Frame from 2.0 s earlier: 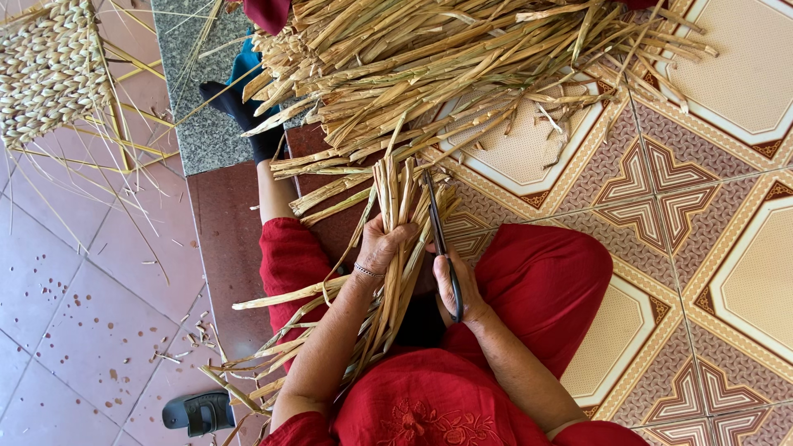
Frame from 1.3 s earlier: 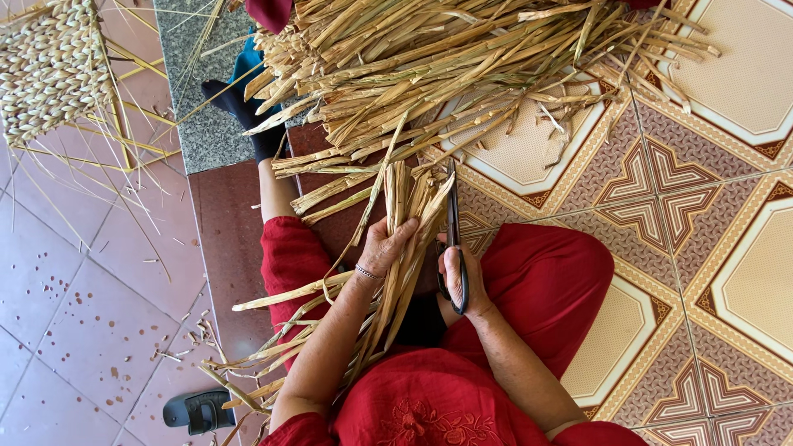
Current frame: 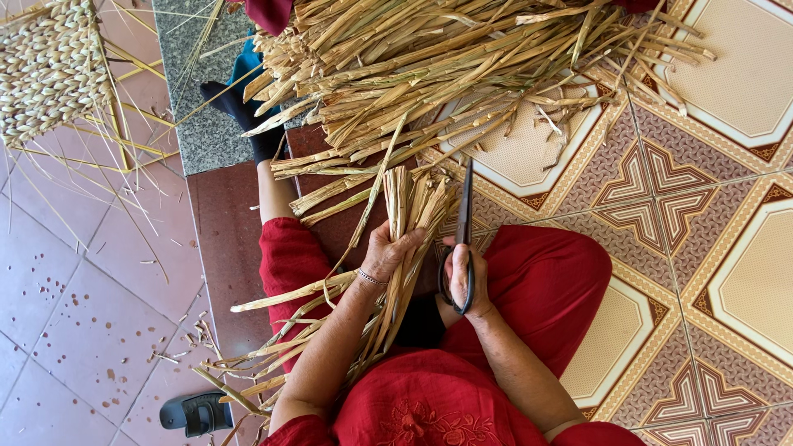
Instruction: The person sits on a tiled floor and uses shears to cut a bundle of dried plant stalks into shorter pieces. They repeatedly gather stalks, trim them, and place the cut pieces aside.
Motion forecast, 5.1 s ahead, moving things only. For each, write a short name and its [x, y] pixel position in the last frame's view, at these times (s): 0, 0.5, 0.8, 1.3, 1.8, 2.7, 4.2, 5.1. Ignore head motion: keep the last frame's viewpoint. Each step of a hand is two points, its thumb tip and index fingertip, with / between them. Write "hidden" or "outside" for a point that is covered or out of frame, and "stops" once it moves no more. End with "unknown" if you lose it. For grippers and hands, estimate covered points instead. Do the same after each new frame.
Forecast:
black metal shears: [463, 235] [445, 245] [447, 243] [458, 238] [450, 242] [442, 246] [452, 239] [437, 249]
left hand: [420, 232]/[420, 225] [410, 224]/[412, 218] [417, 227]/[419, 224] [415, 226]/[419, 221] [419, 229]/[419, 221] [416, 230]/[416, 224] [416, 221]/[418, 217] [411, 223]/[404, 215]
right hand: [459, 246]/[444, 241] [440, 256]/[438, 239] [442, 255]/[438, 240] [450, 250]/[443, 245] [443, 258]/[442, 237] [437, 258]/[436, 237] [450, 254]/[441, 239] [436, 262]/[433, 239]

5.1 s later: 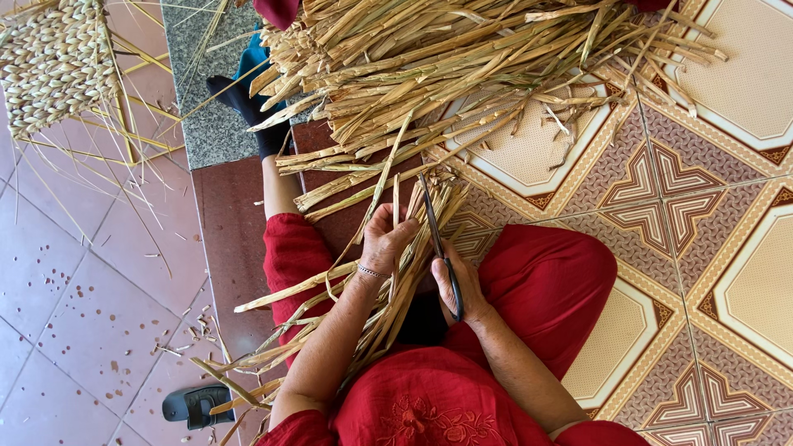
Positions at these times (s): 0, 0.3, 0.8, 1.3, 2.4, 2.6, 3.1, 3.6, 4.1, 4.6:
black metal shears: [439, 248] [439, 248] [456, 237] [441, 246] [475, 210] [477, 215] [493, 203] [511, 160] [523, 139] [535, 142]
long dried stalk: [383, 176] [383, 176] [383, 176] [383, 176] [386, 172] [389, 157] [382, 169] [389, 169] [351, 154] [332, 150]
left hand: [412, 221]/[405, 214] [418, 225]/[409, 217] [417, 218]/[421, 215] [419, 223]/[416, 207] [392, 185]/[384, 176] [382, 185]/[376, 178] [342, 189]/[338, 185] [306, 212]/[306, 209] [244, 226]/[246, 219] [220, 229]/[231, 230]
right hand: [438, 260]/[434, 237] [435, 260]/[434, 240] [450, 251]/[441, 245] [436, 259]/[436, 238] [463, 229]/[462, 209] [466, 230]/[467, 211] [519, 200]/[473, 201] [540, 153]/[489, 159] [551, 129]/[502, 139] [551, 135]/[512, 146]

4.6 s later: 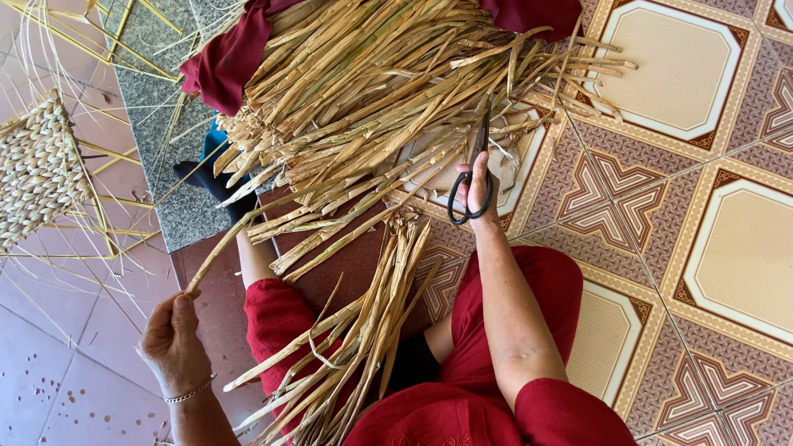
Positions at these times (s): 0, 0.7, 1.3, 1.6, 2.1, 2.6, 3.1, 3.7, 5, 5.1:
black metal shears: [477, 164] [486, 214] [447, 310] [448, 298] [493, 256] [497, 184] [448, 181] [429, 177] [327, 261] [327, 261]
small bundle of dried stalks: [369, 322] [369, 322] [369, 322] [369, 322] [369, 322] [369, 322] [364, 331] [360, 314] [363, 270] [355, 284]
long dried stalk: [285, 202] [282, 260] [389, 254] [402, 268] [365, 245] [123, 341] hidden hidden hidden hidden
left hand: [181, 296]/[193, 296] [248, 258]/[218, 227] [382, 257]/[386, 258] [395, 268]/[398, 269] [368, 258]/[370, 261] [106, 402]/[116, 393] [408, 338]/[360, 272] [384, 313]/[362, 271] [400, 353]/[384, 286] [347, 313]/[355, 259]
right hand: [488, 155]/[459, 170] [516, 199]/[480, 184] [475, 298]/[445, 251] [469, 289]/[443, 252] [507, 244]/[474, 232] [486, 183]/[502, 183] [465, 198]/[473, 168] [448, 199]/[464, 180] [359, 251]/[372, 219] [362, 261]/[371, 232]

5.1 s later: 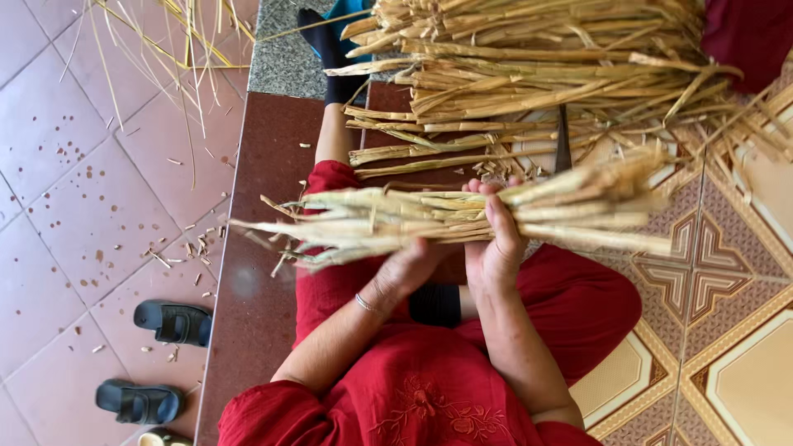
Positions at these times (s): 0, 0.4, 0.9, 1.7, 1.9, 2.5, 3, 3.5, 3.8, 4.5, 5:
small bundle of dried stalks: [452, 218] [398, 178] [407, 179] [382, 173] [416, 103] [575, 147] outside outside outside outside outside
left hand: [450, 237]/[461, 196] [367, 182]/[380, 108] [359, 159]/[380, 119] [384, 154]/[374, 127] [456, 138]/[454, 104] [600, 232]/[599, 90] outside [742, 243]/[769, 221] [665, 222]/[677, 206] [606, 218]/[618, 202] [518, 165]/[519, 156]
right hand: [494, 197]/[511, 176] [523, 206]/[517, 202] [514, 204]/[491, 199] [396, 227]/[440, 148] [424, 197]/[461, 141] [481, 234]/[496, 205] outside outside outside outside [745, 306]/[776, 321]

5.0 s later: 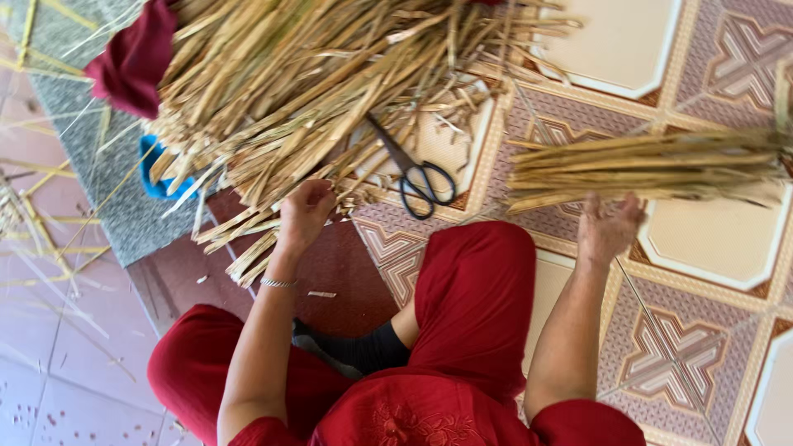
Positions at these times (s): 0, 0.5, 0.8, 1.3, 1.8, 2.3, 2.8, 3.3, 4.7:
black metal shears: [408, 167] [425, 161] [414, 161] [472, 171] [426, 183] [445, 157] [477, 166] [498, 159] [437, 174]
long dried stalk: hidden [334, 199] [315, 200] [294, 207] [296, 217] [322, 220] [346, 219] [358, 267] [358, 267]
long dried stalk: hidden hidden hidden hidden hidden hidden hidden [331, 191] [349, 175]
left hand: [332, 197]/[329, 188] [336, 209]/[333, 203] [328, 211]/[323, 199] [279, 217]/[284, 212] [249, 239]/[257, 234] [231, 261]/[241, 259] [250, 253]/[258, 248] [356, 221]/[356, 221] [344, 190]/[346, 177]
right hand: [591, 188]/[620, 185] [429, 190]/[431, 170] [424, 194]/[430, 166] [466, 187]/[448, 172] [439, 178]/[404, 190] [456, 158]/[426, 161] [480, 165]/[455, 168] [471, 162]/[479, 159] [461, 164]/[419, 176]

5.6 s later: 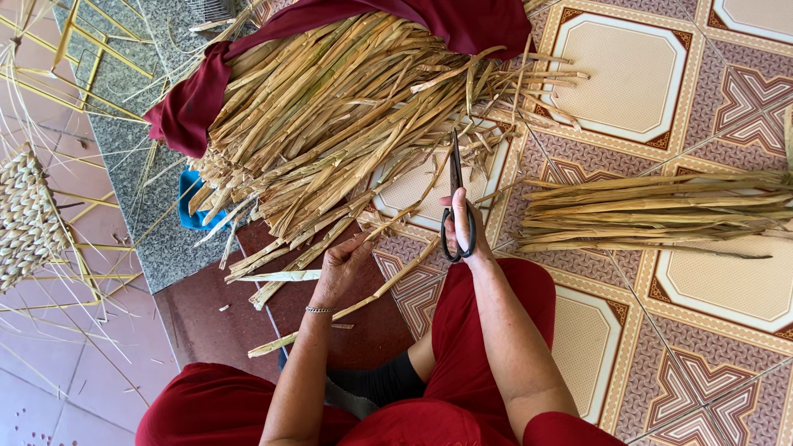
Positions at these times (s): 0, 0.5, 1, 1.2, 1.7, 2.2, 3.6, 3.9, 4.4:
black metal shears: [457, 198] [492, 193] [460, 198] [457, 198] [454, 197] [474, 196] [445, 197] [445, 196] [431, 189]
long dried stalk: [378, 230] [389, 269] [377, 274] stops
long dried stalk: hidden hidden [349, 212] [350, 214] [363, 227] [358, 240] [363, 275] stops
greenish dried stalk: hidden hidden hidden hidden hidden [361, 195] [384, 201] [386, 221] [366, 241]
left hand: [369, 247]/[373, 234] [411, 266]/[406, 248] [358, 207]/[351, 199] [359, 198]/[353, 193] [388, 206]/[385, 207] [383, 246]/[366, 219] [358, 229]/[358, 228] [331, 259]/[329, 253] [287, 279]/[287, 268]
right hand: [464, 192]/[442, 206] [500, 188]/[476, 191] [466, 191]/[446, 204] [458, 195]/[444, 207] [455, 201]/[441, 203] [483, 190]/[455, 201] [460, 186]/[431, 200] [461, 183]/[430, 199] [436, 186]/[423, 196]

